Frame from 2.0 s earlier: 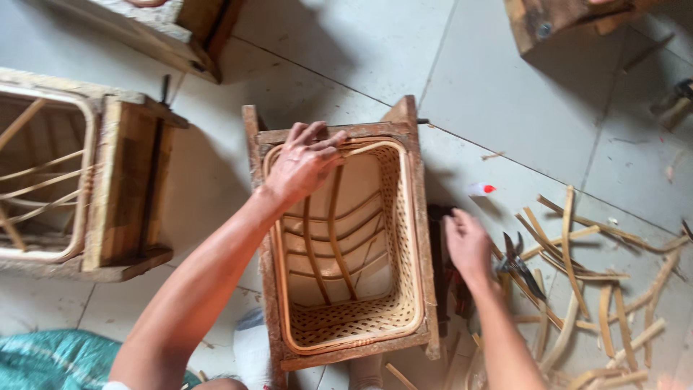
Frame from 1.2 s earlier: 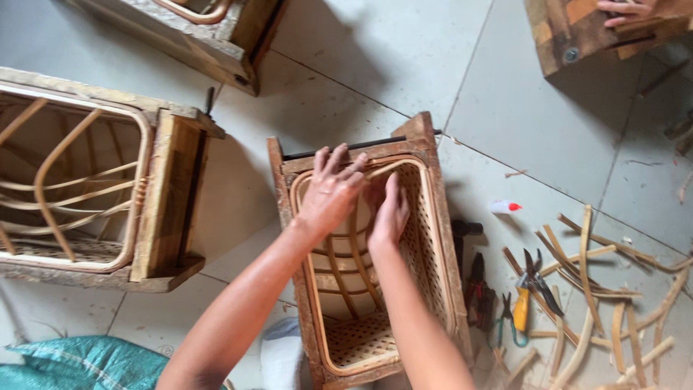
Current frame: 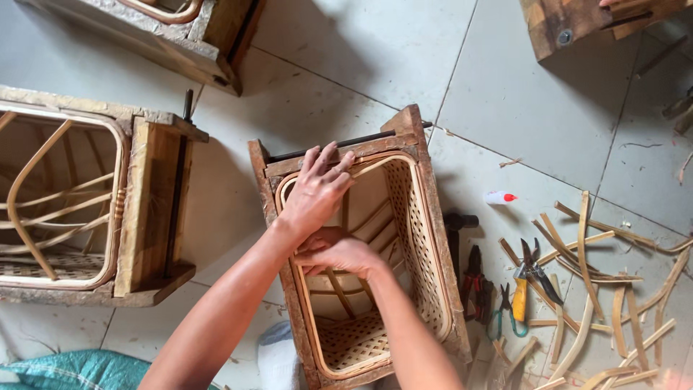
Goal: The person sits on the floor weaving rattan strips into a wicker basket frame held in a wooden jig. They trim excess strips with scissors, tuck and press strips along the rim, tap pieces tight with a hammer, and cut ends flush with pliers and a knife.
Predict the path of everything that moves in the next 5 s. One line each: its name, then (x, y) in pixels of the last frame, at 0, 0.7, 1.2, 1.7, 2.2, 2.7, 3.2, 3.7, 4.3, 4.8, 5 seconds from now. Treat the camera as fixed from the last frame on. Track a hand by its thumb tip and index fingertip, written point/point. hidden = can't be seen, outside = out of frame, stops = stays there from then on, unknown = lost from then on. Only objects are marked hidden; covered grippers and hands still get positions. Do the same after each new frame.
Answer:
wooden jig holding a wicker basket: (363, 260) (352, 261) (356, 260) (353, 258) (354, 258) (330, 249) (321, 247) (342, 248) (348, 249) stops
long curved rattan strip: (581, 252) (581, 252) (581, 252) (581, 252) (581, 252) (581, 252) (572, 237) (647, 220) (426, 241) (413, 237) (405, 235)
left hand: (336, 190)/(346, 179) (331, 184)/(333, 175) (336, 180)/(339, 156) (331, 180)/(341, 161) (336, 174)/(344, 152) (319, 169)/(325, 158) (298, 174)/(301, 161) (324, 171)/(332, 154) (334, 168)/(341, 152) (331, 166)/(336, 148) (332, 167)/(345, 141)
right hand: (300, 259)/(298, 251) (284, 261)/(273, 252) (422, 213)/(397, 204) (415, 222)/(390, 211) (358, 165)/(350, 170) (632, 229)/(631, 224) (566, 233)/(602, 227) (640, 214)/(638, 191) (410, 184)/(409, 161) (393, 190)/(390, 169) (377, 192)/(373, 173)

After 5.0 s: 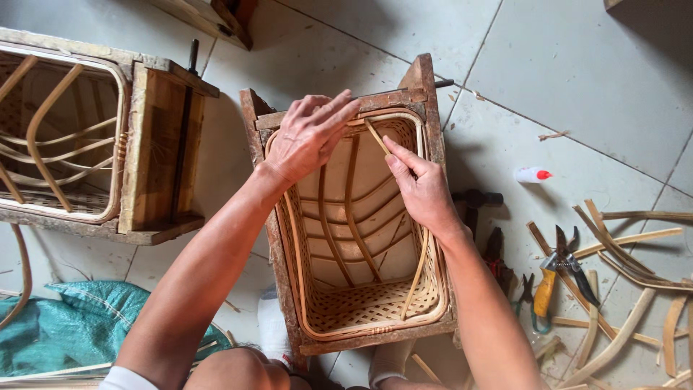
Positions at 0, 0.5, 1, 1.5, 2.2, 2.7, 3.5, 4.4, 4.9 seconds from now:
wooden jig holding a wicker basket: (355, 220) (355, 220) (355, 221) (351, 223) (342, 241) (349, 247) (361, 241) (349, 244) (351, 244)
long curved rattan strip: (420, 211) (417, 215) (413, 212) (383, 201) stops
ball-peen hammer: (472, 214) (472, 214) (472, 214) (472, 214) (482, 210) (517, 226) (284, 258) (332, 189) (299, 205)
left hand: (342, 131)/(357, 101) (331, 137)/(364, 113) (340, 154)/(343, 92) (302, 153)/(272, 144) (261, 197)/(230, 199) (258, 212)/(231, 210) (251, 226)/(238, 205) (283, 199)/(260, 190) (282, 207)/(260, 188)
right hand: (388, 160)/(386, 139) (376, 163)/(373, 143) (398, 218)/(421, 178) (468, 322)/(479, 297) (466, 207)/(482, 207) (528, 203)/(504, 201) (303, 229)/(279, 237) (320, 179)/(323, 190) (290, 206)/(299, 196)

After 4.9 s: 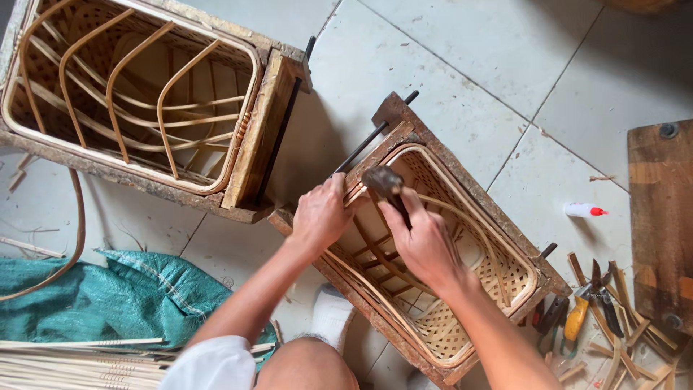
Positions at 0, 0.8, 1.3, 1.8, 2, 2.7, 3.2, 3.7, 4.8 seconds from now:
wooden jig holding a wicker basket: (424, 251) (402, 244) (409, 248) (403, 251) (381, 242) (399, 246) (399, 246) (392, 248) (403, 251)
long curved rattan strip: (460, 214) (460, 214) (431, 208) (442, 209) stops
ball-peen hammer: (401, 208) (546, 352) (537, 326) (481, 338) (483, 319) (499, 333) stops
red and black pliers: (536, 314) (536, 314) (536, 314) (536, 314) (536, 314) (562, 322) (510, 312) (503, 302) (505, 322)
left hand: (356, 207)/(338, 186) (332, 212)/(322, 192) (446, 253)/(475, 215) (462, 259)/(487, 207) (475, 236)/(496, 200) (505, 246)/(517, 210) (520, 235)/(534, 216) (514, 239)/(533, 217) (503, 232)/(515, 210)
right hand: (390, 207)/(391, 199) (527, 360)/(537, 333) (521, 322)/(516, 319) (478, 340)/(486, 327) (471, 316)/(480, 309) (550, 334)/(535, 331) (504, 328)/(476, 305) (494, 314)/(478, 294) (506, 346)/(481, 324)

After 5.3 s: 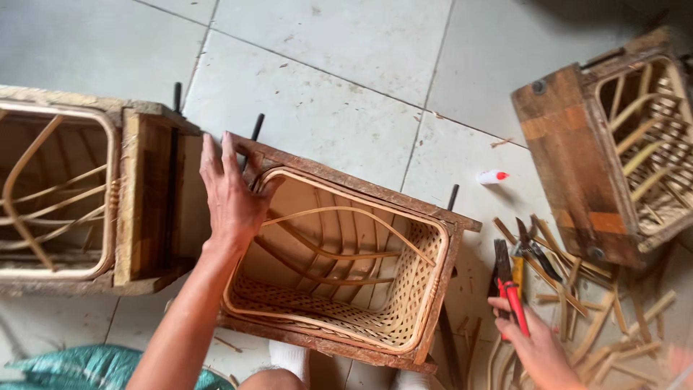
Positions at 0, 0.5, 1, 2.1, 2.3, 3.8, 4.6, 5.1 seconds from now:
wooden jig holding a wicker basket: (338, 260) (324, 256) (297, 256) (300, 264) (303, 263) (348, 259) (346, 259) (342, 253)
red and black pliers: (507, 287) (479, 291) (464, 288) stops
knife with long wooden handle: (524, 373) (524, 373) (524, 373) (524, 373) (511, 379) (434, 204) (424, 169) (492, 204)
left hand: (279, 180)/(223, 132) (257, 180)/(240, 175) (238, 187)/(218, 198) (281, 206)/(273, 182) (304, 216)/(305, 189) (331, 200)/(340, 186) (353, 215)/(328, 168) (347, 195)/(336, 141)
right hand: (502, 323)/(499, 305) (468, 308)/(473, 311) (466, 300)/(470, 289) (473, 349)/(477, 339) (514, 365)/(526, 365) (412, 195)/(413, 192) (396, 177)/(401, 185) (485, 209)/(484, 192)

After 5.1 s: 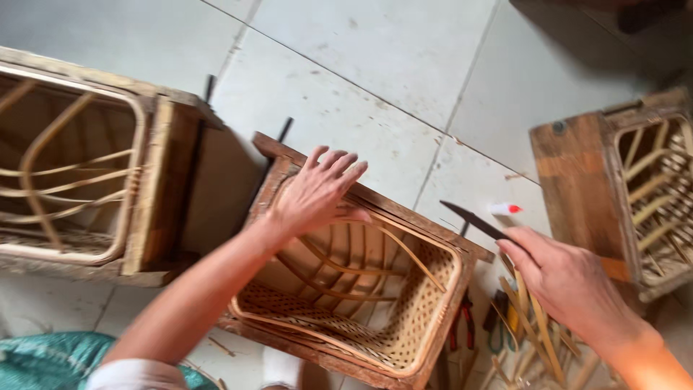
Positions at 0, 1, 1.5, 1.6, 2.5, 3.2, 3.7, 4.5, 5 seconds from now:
wooden jig holding a wicker basket: (349, 271) (337, 278) (354, 266) (354, 266) (348, 269) (345, 271) (312, 261) (343, 262) (336, 268)
red and black pliers: (462, 316) (462, 316) (462, 316) (462, 316) (462, 316) (462, 316) (462, 316) (420, 247) (333, 209)
knife with long wooden handle: (514, 245) (360, 177) (394, 145) (379, 138) (313, 96) (536, 359) (517, 375) stops
left hand: (360, 212)/(356, 157) (302, 188)/(285, 181) (308, 196)/(287, 184) (307, 194)/(288, 183) (310, 199)/(287, 176) (281, 190)/(270, 186) (262, 186)/(240, 194) (298, 184)/(277, 154) (299, 187)/(283, 156)
right hand: (503, 247)/(503, 230) (334, 185)/(338, 190) (359, 156)/(339, 159) (353, 156)/(341, 158) (312, 136)/(316, 133) (527, 368)/(532, 361) (476, 353)/(494, 336) (428, 289)/(414, 272) (353, 242)/(347, 233)

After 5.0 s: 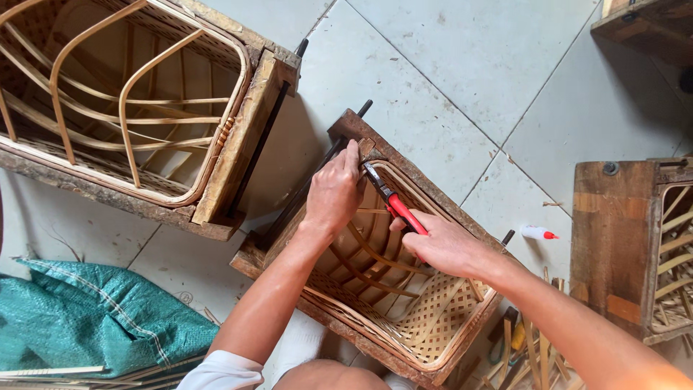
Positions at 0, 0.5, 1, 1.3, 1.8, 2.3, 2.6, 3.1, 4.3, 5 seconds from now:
wooden jig holding a wicker basket: (379, 260) (382, 261) (380, 260) (391, 264) (351, 248) (366, 257) (384, 259) (385, 245) (363, 254) (351, 261)
red and black pliers: (396, 205) (399, 202) (522, 291) outside (472, 387) (462, 341) (462, 341) (462, 341) (449, 340) outside
short rattan strip: hidden hidden hidden hidden hidden hidden (531, 308) (587, 236) hidden hidden
left hand: (356, 174)/(350, 141) (353, 175)/(352, 141) (355, 179)/(349, 163) (382, 188)/(371, 151) (456, 265)/(440, 213) (458, 242)/(456, 197) (329, 218)/(327, 196) (306, 233)/(284, 207) (450, 330)/(438, 319) (453, 338)/(443, 330)
right hand: (409, 241)/(399, 230) (414, 239)/(414, 241) (526, 338)/(502, 314) outside outside (466, 359)/(460, 352) (511, 327)/(522, 316) (587, 264)/(590, 243) (440, 365)/(468, 345) outside

